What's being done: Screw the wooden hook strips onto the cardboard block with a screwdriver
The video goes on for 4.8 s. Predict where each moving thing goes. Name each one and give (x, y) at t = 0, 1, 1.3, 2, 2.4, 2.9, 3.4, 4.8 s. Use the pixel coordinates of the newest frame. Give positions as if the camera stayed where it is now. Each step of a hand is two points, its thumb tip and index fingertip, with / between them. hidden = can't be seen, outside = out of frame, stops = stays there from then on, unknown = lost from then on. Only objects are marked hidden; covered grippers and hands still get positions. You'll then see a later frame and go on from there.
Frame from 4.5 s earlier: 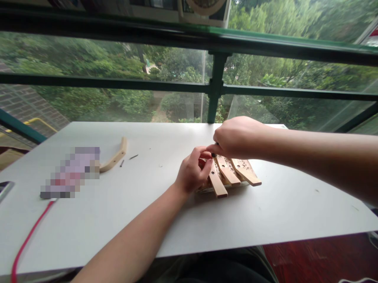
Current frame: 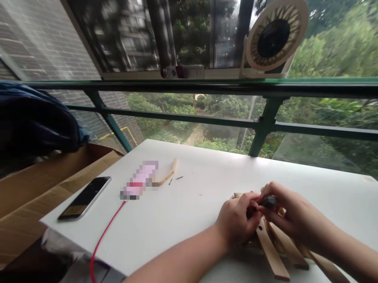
black-handled screwdriver: (268, 203) hidden hidden outside outside outside outside hidden
curved wooden hook strip: (169, 175) (174, 169) (184, 160) (232, 209) (244, 222) (246, 226) (256, 229) (252, 231)
left hand: (262, 215)/(261, 198) (176, 174)/(172, 174) (183, 169)/(182, 164) (230, 222)/(233, 220) (236, 225)/(241, 227) (238, 230)/(248, 228) (249, 240)/(258, 232) (171, 181)/(168, 177)

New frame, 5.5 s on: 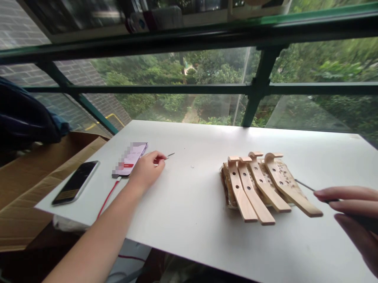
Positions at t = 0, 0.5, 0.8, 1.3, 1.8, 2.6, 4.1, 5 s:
black-handled screwdriver: hidden (348, 223) (350, 223) (329, 205) (264, 177) (254, 170) (243, 175) (237, 178)
curved wooden hook strip: (240, 192) (240, 192) (240, 192) (240, 193) (241, 197) (240, 198) (241, 202) (240, 203)
left hand: (164, 161)/(166, 160) (229, 185)/(241, 186) (233, 184)/(243, 179) (237, 185)/(240, 177) (240, 186)/(240, 171) (238, 187)/(240, 174) (233, 190)/(239, 178) (234, 192)/(238, 182)

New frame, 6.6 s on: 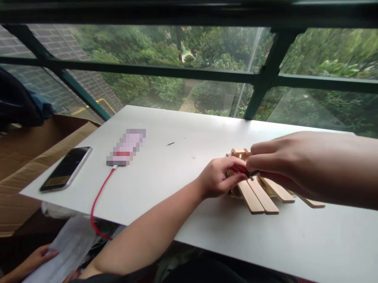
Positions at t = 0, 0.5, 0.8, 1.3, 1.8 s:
black-handled screwdriver: (253, 173) (254, 166) stops
left hand: (247, 178)/(248, 173) (252, 179)/(251, 171) (248, 179)/(255, 173) (248, 174)/(249, 169) (232, 174)/(240, 168)
right hand: (256, 177)/(264, 164) (249, 172)/(267, 166) unknown

